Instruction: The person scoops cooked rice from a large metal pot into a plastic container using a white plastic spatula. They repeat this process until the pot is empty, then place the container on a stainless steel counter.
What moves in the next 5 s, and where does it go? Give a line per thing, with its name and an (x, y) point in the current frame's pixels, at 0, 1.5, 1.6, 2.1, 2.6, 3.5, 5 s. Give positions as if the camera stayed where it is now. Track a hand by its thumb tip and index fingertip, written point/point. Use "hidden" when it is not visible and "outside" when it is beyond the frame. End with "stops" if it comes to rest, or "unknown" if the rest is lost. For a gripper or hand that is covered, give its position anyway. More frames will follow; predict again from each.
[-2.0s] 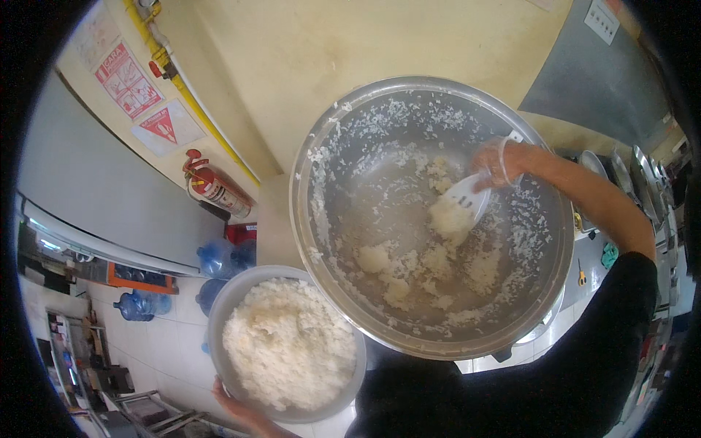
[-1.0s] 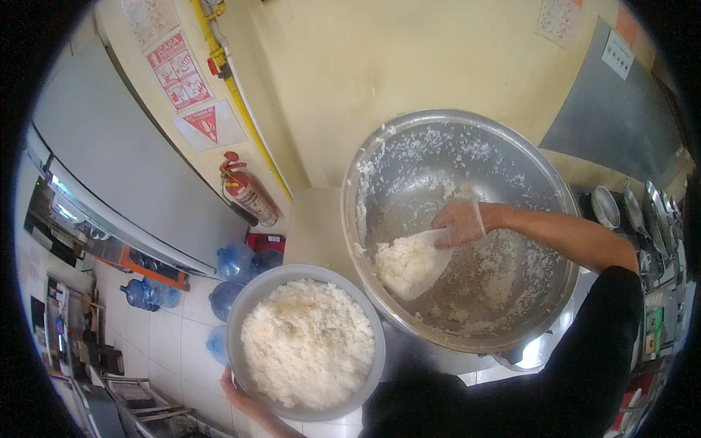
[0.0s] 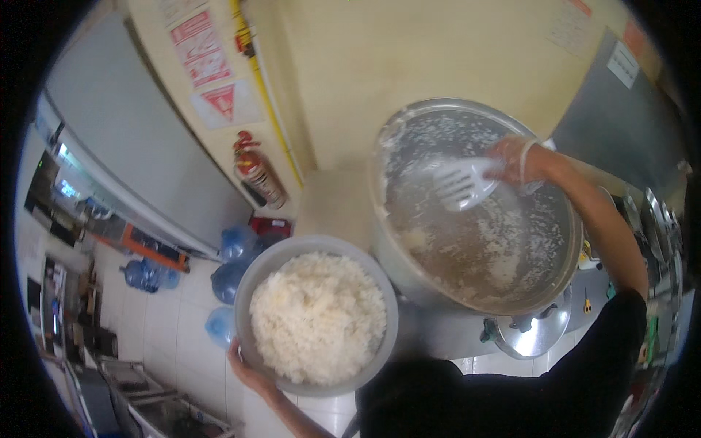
white slotted plastic spatula: (473, 178) (486, 162) (511, 188) (518, 233) (467, 279) (364, 186) (519, 282)
left hand: (241, 350)/(236, 339) (223, 354)/(229, 338) (222, 354)/(228, 338) (223, 359)/(226, 343) (224, 363)/(229, 345) (240, 349)/(231, 337) (228, 369)/(219, 356)
right hand: (489, 175)/(492, 160) (503, 163)/(508, 152) (524, 177)/(527, 172) (522, 234)/(528, 217) (475, 272)/(487, 269) (418, 187)/(418, 174) (536, 265)/(548, 266)

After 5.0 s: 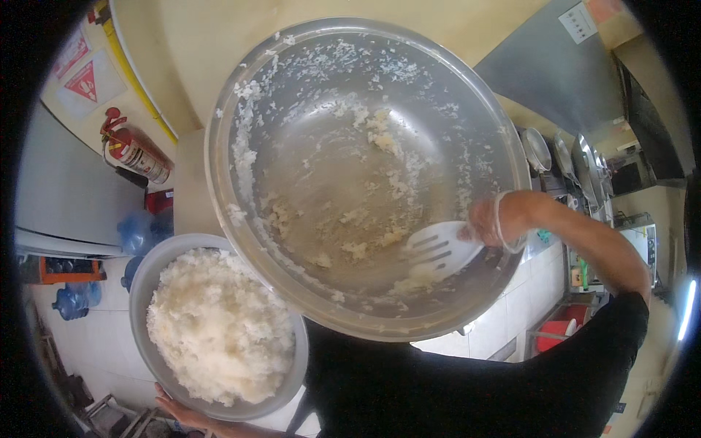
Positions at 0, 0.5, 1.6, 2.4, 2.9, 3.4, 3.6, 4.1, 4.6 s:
white slotted plastic spatula: (449, 245) (443, 230) (304, 178) (225, 242) (366, 158) (396, 254) (402, 272) stops
left hand: (169, 402)/(155, 388) (158, 398)/(152, 388) (243, 363)/(239, 357) (274, 348)/(277, 349) (281, 385)/(277, 385) (288, 382)/(285, 383) (279, 371)/(281, 370) (294, 392)/(293, 393) (277, 376)/(271, 373)
right hand: (473, 232)/(486, 229) (470, 225)/(469, 220) (314, 183)/(337, 200) (306, 239)/(319, 203) (445, 212)/(461, 141) (225, 351)/(194, 344) (177, 310)/(158, 297) (167, 317)/(162, 292) (352, 151)/(315, 114)

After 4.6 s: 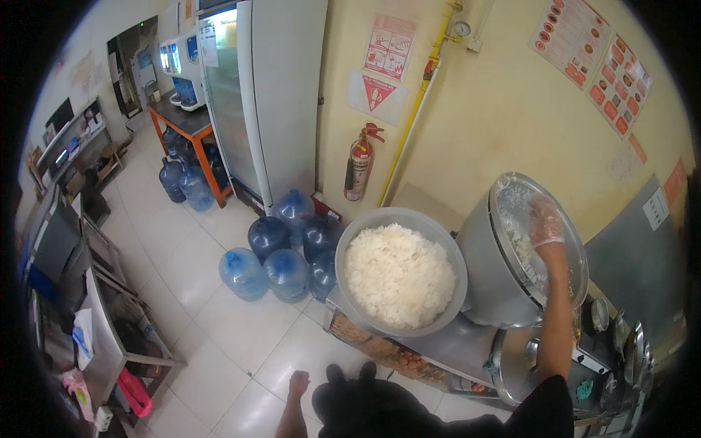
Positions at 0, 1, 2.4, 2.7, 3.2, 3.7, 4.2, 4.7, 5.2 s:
left hand: (309, 382)/(308, 376) (308, 402)/(303, 401) (310, 391)/(309, 390) (310, 391)/(309, 391) (313, 390)/(312, 389) (303, 353)/(304, 357) (336, 219)/(327, 213) (333, 213)/(326, 211) (318, 235)/(311, 227)
right hand: (536, 217)/(533, 201) (557, 189)/(552, 178) (412, 305)/(407, 300) (428, 278)/(427, 274) (577, 246)/(583, 235) (488, 310)/(486, 309) (429, 299)/(432, 291) (438, 289)/(430, 289) (442, 295)/(441, 290)

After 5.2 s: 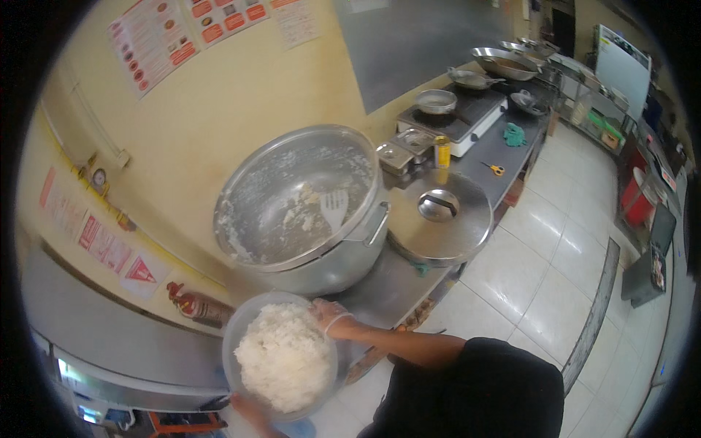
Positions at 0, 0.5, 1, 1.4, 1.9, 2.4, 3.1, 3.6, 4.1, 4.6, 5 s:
round grey rice container: (282, 356) (292, 347) (307, 412) outside hidden hidden hidden hidden hidden hidden hidden
left hand: (237, 392)/(232, 391) (255, 382)/(258, 381) outside outside unknown
right hand: (312, 316)/(312, 308) (281, 296)/(279, 284) (248, 362)/(242, 354) outside outside unknown

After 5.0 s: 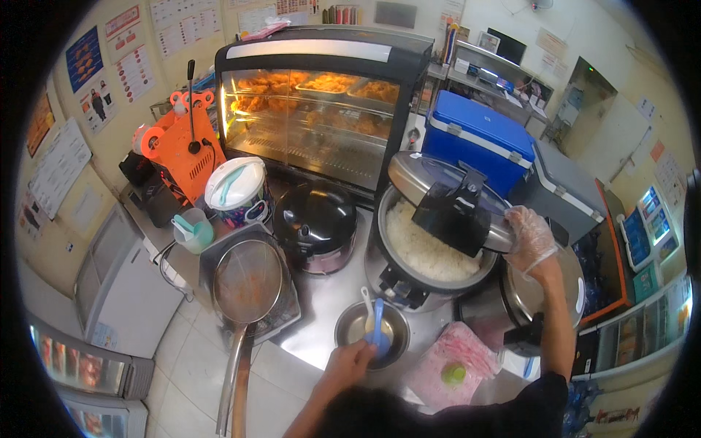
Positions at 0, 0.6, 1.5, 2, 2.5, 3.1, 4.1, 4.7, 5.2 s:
round hinged rice warmer lid: (453, 200) (453, 227) stops
black power plug with cord: hidden hidden hidden (434, 386) (407, 368) (449, 435) (467, 425) (469, 423) (460, 422)
left hand: (372, 348)/(365, 353) (320, 414)/(317, 415) outside (411, 411)/(412, 408) (406, 373)/(409, 364) (429, 437)/(426, 429) (447, 423)/(440, 423) (445, 422)/(440, 418) (438, 420)/(434, 420)
right hand: (510, 248)/(510, 215) (412, 385)/(414, 375) (458, 436)/(457, 434) outside outside outside stops

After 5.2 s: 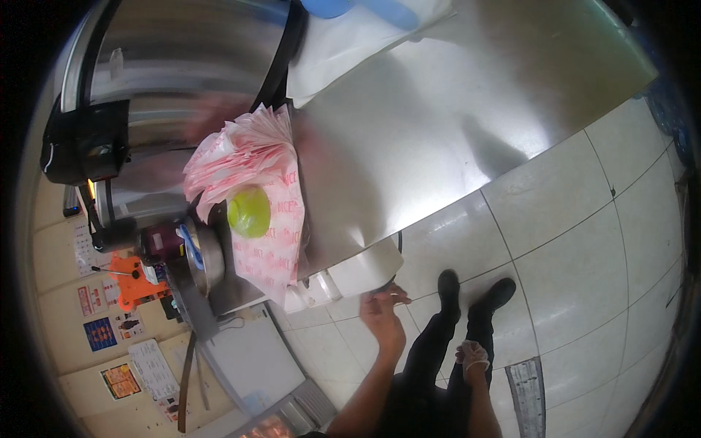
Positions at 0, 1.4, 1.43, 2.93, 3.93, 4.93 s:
black power plug with cord: hidden (356, 187) (356, 188) (327, 257) (387, 196) hidden
rectangular stainless steel pan: (361, 240) (361, 240) (361, 240) (361, 240) (333, 251) outside
left hand: (382, 288)/(389, 287) (360, 210)/(358, 197) (357, 220)/(353, 205) (320, 293)/(325, 290) (326, 287)/(321, 280) outside
right hand: (465, 343)/(463, 343) (392, 345)/(390, 346) (392, 345)/(390, 346) (394, 351)/(393, 352) (354, 368)/(358, 366) outside

